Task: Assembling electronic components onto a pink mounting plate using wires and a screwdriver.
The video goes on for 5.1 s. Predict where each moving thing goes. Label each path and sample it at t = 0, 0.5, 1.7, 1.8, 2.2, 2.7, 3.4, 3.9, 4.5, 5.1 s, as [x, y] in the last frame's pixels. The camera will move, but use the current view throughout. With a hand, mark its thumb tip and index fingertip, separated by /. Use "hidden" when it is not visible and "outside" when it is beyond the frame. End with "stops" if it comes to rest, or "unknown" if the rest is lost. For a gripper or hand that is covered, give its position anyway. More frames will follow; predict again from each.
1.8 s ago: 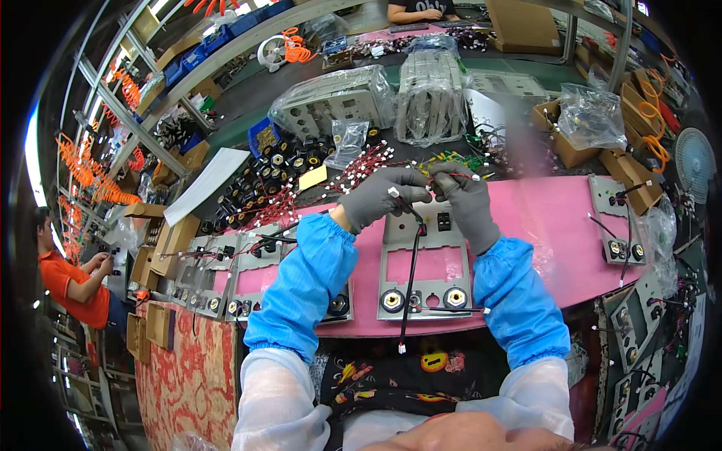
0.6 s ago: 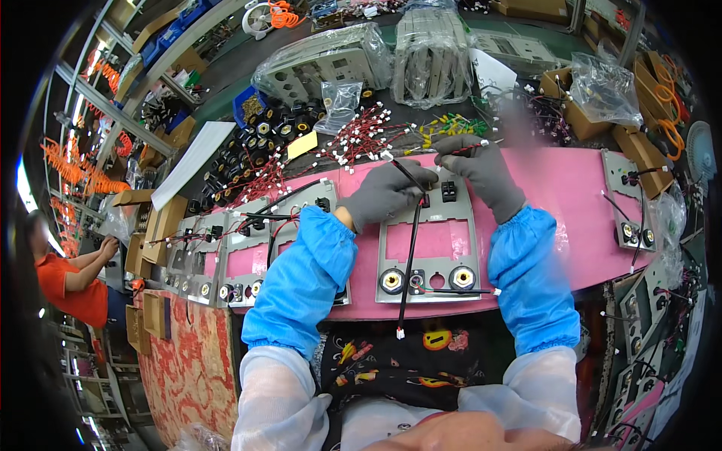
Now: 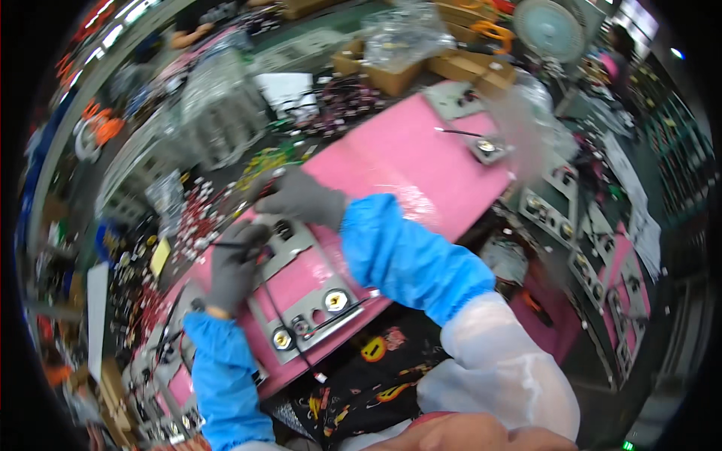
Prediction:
red-black LED lead with white plug: [267, 185] [265, 187] [265, 192] [265, 194] [270, 191] [280, 184] [278, 183] [279, 185] [272, 206] [266, 216]
left hand: [257, 250]/[265, 232] [259, 245]/[265, 232] [262, 244]/[265, 232] [260, 245]/[264, 234] [266, 243]/[270, 231] [269, 240]/[275, 227] [273, 236]/[277, 228] [268, 240]/[269, 228] [263, 244]/[263, 229] [260, 241]/[264, 224]
right hand: [259, 211]/[253, 205] [259, 213]/[250, 205] [259, 213]/[252, 207] [260, 215]/[253, 209] [264, 213]/[257, 206] [270, 205]/[260, 199] [267, 204]/[257, 198] [270, 204]/[260, 198] [272, 224]/[263, 221] [264, 226]/[255, 223]

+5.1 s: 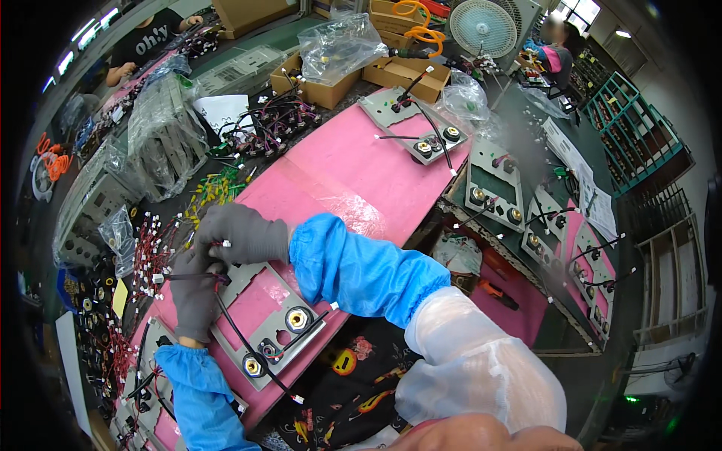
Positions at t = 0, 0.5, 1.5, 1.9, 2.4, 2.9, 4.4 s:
red-black LED lead with white plug: [214, 245] [224, 226] [227, 221] [225, 225] [224, 229] stops
left hand: [212, 271]/[213, 253] [219, 274]/[216, 247] [226, 264]/[225, 259] [226, 262]/[222, 260] stops
right hand: [214, 255]/[204, 253] [215, 246]/[204, 241] [217, 240]/[204, 235] [218, 244]/[203, 241] [221, 245]/[206, 248] [220, 247]/[210, 250] [223, 252]/[210, 251]

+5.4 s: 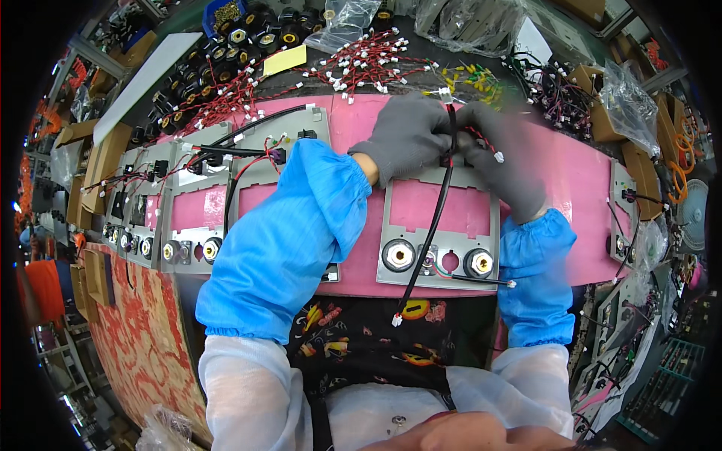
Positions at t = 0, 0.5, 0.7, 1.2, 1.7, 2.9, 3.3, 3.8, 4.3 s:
red-black LED lead with white plug: [478, 135] [474, 130] [482, 139] [483, 130] [471, 166] [477, 161] [472, 171] [483, 167] [474, 170]
left hand: [447, 145]/[444, 138] [450, 140]/[447, 132] [448, 143]/[447, 136] [446, 145]/[446, 132] [445, 145]/[444, 137] [450, 136]/[443, 131] [442, 132]/[437, 131] [442, 110]/[447, 113] [272, 25]/[267, 23]
right hand: [460, 140]/[458, 126] [467, 138]/[464, 127] [462, 144]/[460, 134] [463, 138]/[457, 124] [470, 169]/[465, 161] [467, 143]/[468, 141] [460, 144]/[461, 135] [459, 151]/[444, 140] [453, 143]/[447, 140]

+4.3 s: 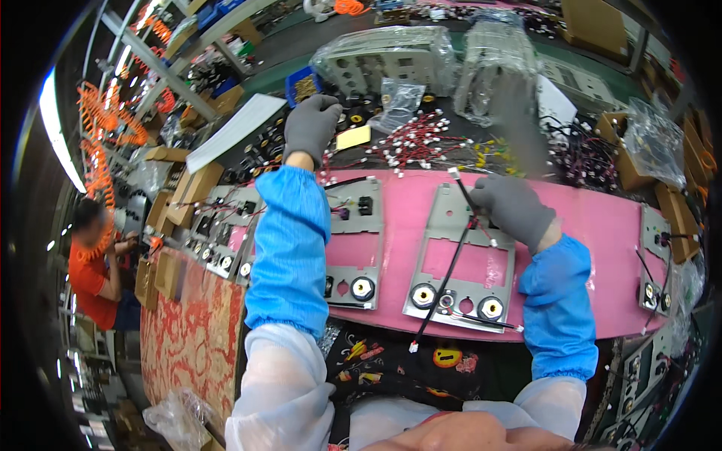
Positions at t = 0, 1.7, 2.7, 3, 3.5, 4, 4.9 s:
left hand: [339, 109]/[336, 106] [451, 159]/[471, 124] [472, 211]/[474, 201] [478, 207]/[479, 202] stops
right hand: [482, 208]/[477, 206] [468, 173]/[472, 155] [486, 187]/[487, 189] [488, 184]/[490, 186] [490, 184]/[486, 180] [484, 188]/[484, 184] [485, 193]/[485, 189]

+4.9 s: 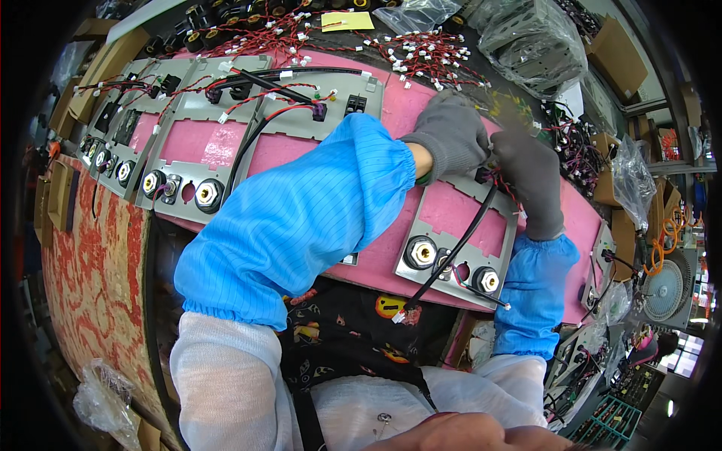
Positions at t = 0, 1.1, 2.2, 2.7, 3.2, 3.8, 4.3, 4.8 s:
red-black LED lead with white plug: hidden [492, 152] [490, 155] [492, 155] [492, 135] [499, 133] [501, 132] hidden
right hand: [496, 146]/[491, 141] [502, 156]/[500, 146] [490, 139]/[488, 139] [492, 153]/[491, 157] [495, 154]/[493, 148] [495, 144]/[491, 143] [496, 142]/[494, 148] [489, 136]/[488, 146]

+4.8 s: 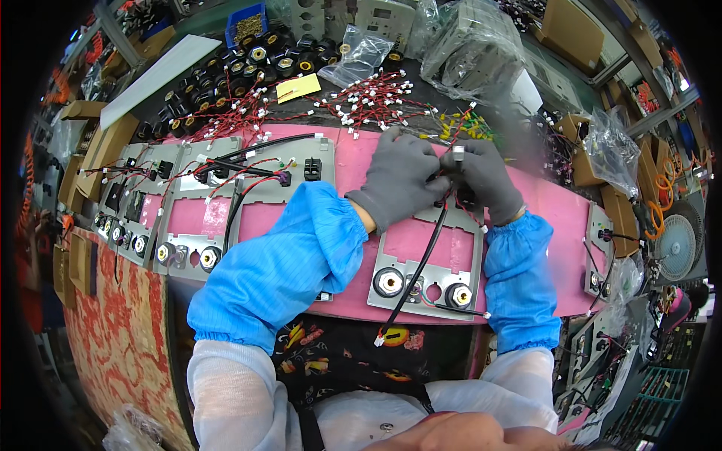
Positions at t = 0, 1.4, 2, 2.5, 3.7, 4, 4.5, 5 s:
red-black LED lead with white plug: hidden [457, 194] [452, 186] [455, 195] [461, 201] [459, 204] [458, 214] [451, 220]
left hand: [442, 182]/[432, 171] [442, 180]/[438, 176] [443, 182]/[440, 175] [443, 181]/[438, 176] [437, 172]/[430, 171] [432, 172]/[432, 170] [423, 166]/[428, 159] [402, 179]/[416, 168]
right hand: [444, 160]/[447, 168] [457, 164]/[464, 171] [466, 169]/[466, 155] [457, 181]/[461, 176] [449, 178]/[451, 177] [448, 181]/[449, 178] [448, 185]/[438, 176] [432, 191]/[418, 184]

